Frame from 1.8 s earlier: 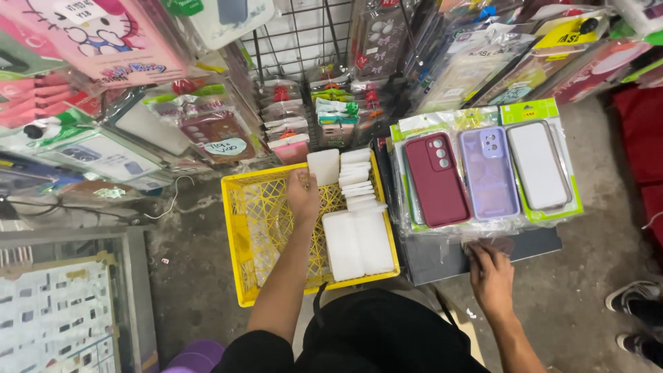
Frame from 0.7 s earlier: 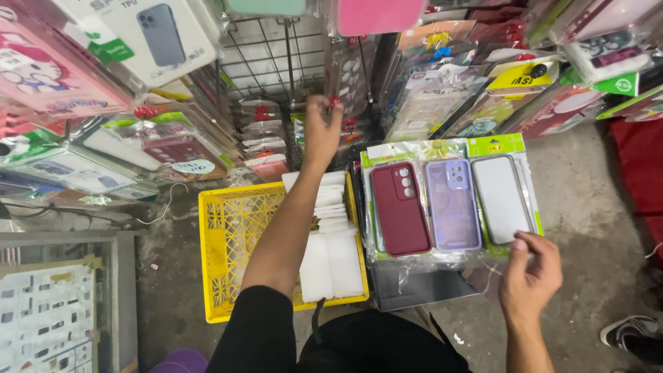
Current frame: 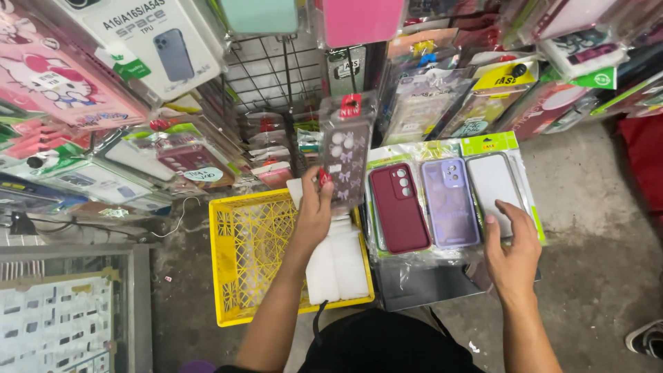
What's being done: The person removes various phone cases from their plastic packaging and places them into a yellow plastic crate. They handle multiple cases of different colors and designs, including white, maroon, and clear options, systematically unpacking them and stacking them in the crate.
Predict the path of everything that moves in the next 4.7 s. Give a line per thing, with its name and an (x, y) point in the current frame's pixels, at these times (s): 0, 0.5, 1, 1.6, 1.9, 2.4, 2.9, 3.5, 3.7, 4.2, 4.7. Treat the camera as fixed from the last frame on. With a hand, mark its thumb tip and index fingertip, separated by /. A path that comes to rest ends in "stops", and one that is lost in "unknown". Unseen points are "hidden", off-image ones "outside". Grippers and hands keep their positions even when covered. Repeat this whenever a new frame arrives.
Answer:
brown phone case with bow pattern: (347, 161) (345, 190) (460, 196) (524, 218) (510, 218) (501, 212) (483, 220) (420, 208) (446, 207) (437, 223) (408, 242)
clear plastic bag with red NEW label: (347, 150) (343, 165) (468, 178) (553, 218) (540, 216) (536, 205) (535, 204) (573, 196) (522, 202) (452, 221) (417, 228)
white foam insert: hidden hidden hidden (523, 215) (507, 215) (497, 209) (483, 218) (420, 205) (445, 204) (434, 223) (402, 241)
left hand: (328, 182)/(322, 165) (325, 215)/(325, 192) (424, 220)/(431, 208) (441, 214)/(432, 187) (439, 211)/(428, 187) (440, 216)/(424, 190) (434, 226)/(429, 212) (364, 222)/(362, 204) (388, 226)/(383, 204) (388, 247)/(382, 222) (386, 238)/(393, 230)
right hand: (492, 218)/(500, 203) (522, 224)/(565, 200) (487, 217)/(503, 187) (519, 222)/(492, 195) (515, 223)/(492, 185) (540, 216)/(501, 186) (553, 211)/(526, 187) (597, 205)/(581, 195) (530, 211)/(497, 190) (475, 210)/(445, 193) (421, 221)/(400, 218)

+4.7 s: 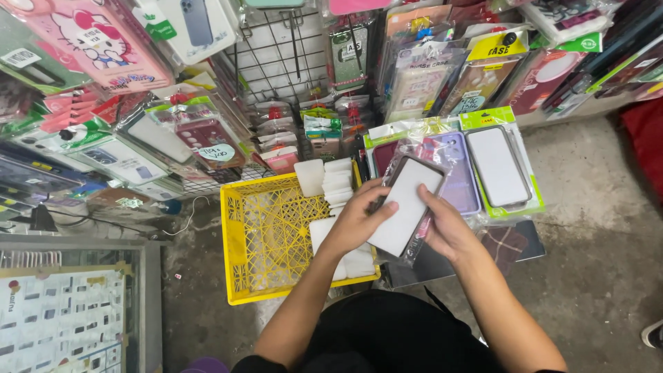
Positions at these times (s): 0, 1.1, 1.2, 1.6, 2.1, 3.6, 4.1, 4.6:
brown phone case with bow pattern: (410, 205) (480, 236) (471, 254) (441, 273) (431, 264) hidden (422, 251) (422, 251)
clear plastic bag with red NEW label: (420, 197) (496, 234) (491, 252) (460, 268) (444, 263) (448, 253) stops
white foam insert: (405, 207) (427, 256) (418, 265) (401, 274) (390, 270) (310, 192) hidden hidden
left hand: (390, 202)/(396, 195) (410, 247)/(415, 248) (408, 258)/(411, 261) (396, 268)/(400, 270) (382, 264)/(385, 266) (310, 202)/(301, 198) (335, 203)/(335, 200) (329, 192)/(340, 195)
right hand: (423, 188)/(404, 189) (472, 255)/(493, 231) (472, 267)/(490, 247) (460, 277)/(461, 269) (447, 270)/(451, 277) (312, 185)/(308, 181) (305, 194)/(306, 182) (325, 235)/(324, 219)

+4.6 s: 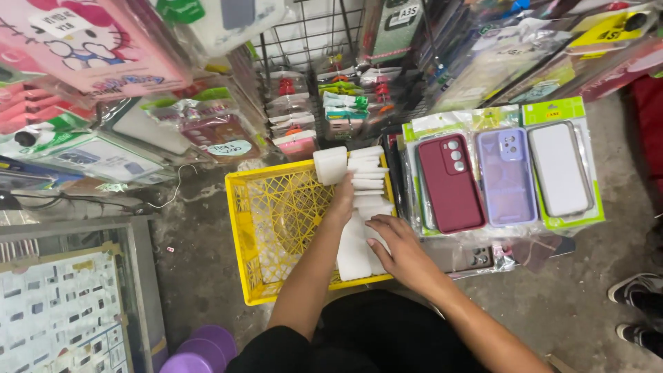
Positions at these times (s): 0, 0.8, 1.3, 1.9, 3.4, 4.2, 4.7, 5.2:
green phone case with dark rim: (397, 26) (397, 26) outside (410, 44) (508, 233) (520, 216) (521, 204) (529, 211)
clear plastic bag with pink lettering: (397, 25) (397, 25) outside (410, 34) (515, 236) (530, 230) (534, 206) (543, 214)
white foam insert: hidden hidden hidden hidden (505, 230) (518, 215) (520, 202) (527, 209)
left hand: (350, 172)/(360, 174) (380, 97)/(362, 81) (390, 27)/(362, 13) (395, 76)/(385, 68) (441, 247)/(438, 239) (433, 238)/(454, 227) (455, 209)/(453, 192) (457, 209)/(460, 195)
right hand: (370, 242)/(367, 223) (425, 203)/(424, 180) (439, 210)/(438, 191) (447, 208)/(447, 185) (525, 242)/(545, 211) (583, 230)/(567, 197) (565, 214)/(576, 186) (568, 225)/(582, 192)

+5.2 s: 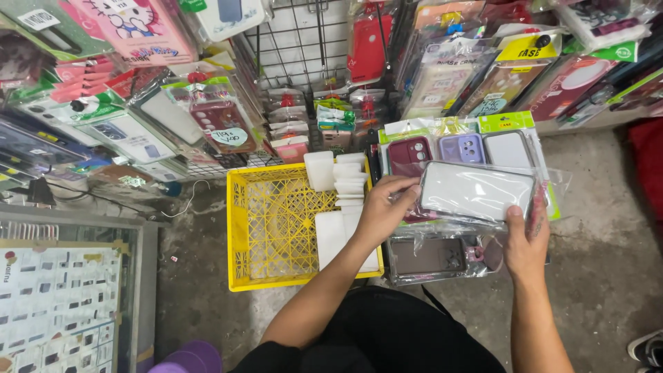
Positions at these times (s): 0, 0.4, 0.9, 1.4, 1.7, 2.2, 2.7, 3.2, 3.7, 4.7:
green phone case with dark rim: (478, 193) (457, 190) (428, 181) (389, 186) (389, 184) (391, 192) (332, 180) (392, 181) (396, 190) (387, 190)
clear plastic bag with pink lettering: (489, 195) (476, 193) (449, 185) (411, 181) (409, 182) (419, 178) (469, 162) (413, 174) (407, 180) (396, 182)
white foam insert: (478, 193) (457, 190) (428, 181) (389, 186) (389, 184) (391, 192) (332, 180) (392, 181) (396, 190) (383, 190)
left hand: (416, 190)/(421, 180) (410, 183)/(408, 179) (387, 183)/(382, 179) (345, 191)/(357, 184) (339, 190)/(348, 190) (349, 211)/(356, 202) (293, 202)/(298, 188) (358, 202)/(359, 193) (355, 208)/(352, 183) (345, 196)/(351, 198)
right hand: (513, 206)/(528, 181) (530, 202)/(524, 182) (500, 187)/(488, 171) (442, 179)/(430, 167) (445, 178)/(432, 165) (438, 176)/(429, 171) (496, 158)/(492, 142) (450, 165)/(420, 155) (444, 170)/(422, 164) (435, 174)/(413, 171)

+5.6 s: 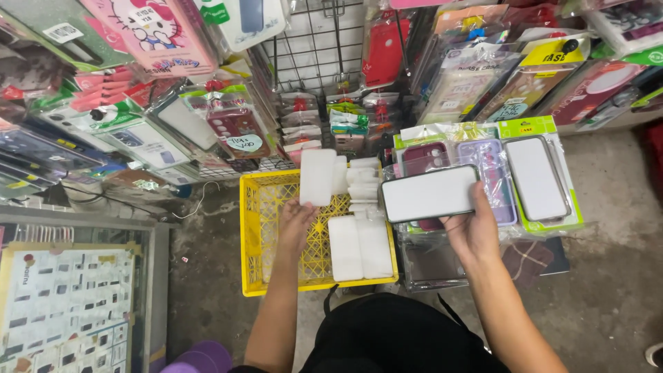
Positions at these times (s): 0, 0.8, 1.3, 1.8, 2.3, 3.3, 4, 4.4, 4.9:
green phone case with dark rim: (430, 194) (431, 202) (424, 203) (423, 203) (424, 207) (428, 212) (438, 237) (475, 291) (456, 276)
clear plastic bag with pink lettering: (435, 192) (440, 197) (433, 198) (431, 198) (431, 203) (432, 206) (439, 229) (483, 279) (462, 272)
white foam insert: (317, 177) (335, 175) (337, 173) (338, 177) (337, 177) (334, 177) (344, 179) stops
left hand: (309, 204)/(302, 199) (338, 186)/(323, 183) (344, 181)/(325, 176) (335, 187)/(324, 176) (336, 184)/(317, 175) (333, 192)/(321, 177) (392, 251)/(388, 224) (436, 292)/(427, 263) (425, 272)/(411, 257)
right hand: (482, 183)/(461, 178) (482, 194)/(464, 188) (472, 191)/(452, 185) (470, 191)/(451, 187) (471, 195)/(452, 189) (477, 200)/(456, 193) (486, 220)/(475, 212) (522, 293)/(523, 281) (492, 274)/(506, 260)

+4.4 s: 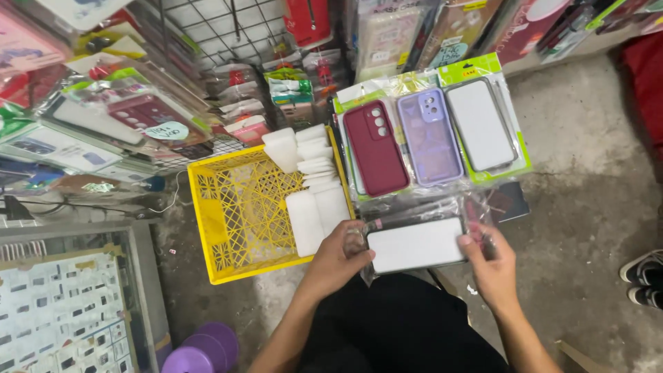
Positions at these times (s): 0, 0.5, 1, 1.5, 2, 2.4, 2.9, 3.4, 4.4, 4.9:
green phone case with dark rim: (416, 246) (405, 232) (405, 226) (405, 227) (406, 231) (406, 225) (403, 220) stops
clear plastic bag with pink lettering: (423, 233) (410, 228) (409, 225) (410, 226) (410, 227) (410, 225) (406, 220) stops
left hand: (372, 254)/(364, 225) (373, 233)/(359, 221) (371, 224)/(361, 221) (371, 226)/(363, 228) (375, 228)/(365, 229) (372, 230)/(365, 229) (369, 223)/(355, 214) (323, 194)/(310, 180) (303, 68)/(288, 48) (313, 43)/(301, 42)
right hand: (463, 241)/(467, 228) (438, 225)/(453, 209) (435, 219)/(452, 210) (439, 224)/(448, 221) (436, 247)/(447, 216) (437, 237)/(444, 220) (438, 219)/(449, 205) (431, 227)/(438, 209) (381, 230)/(388, 214) (371, 234)/(375, 218)

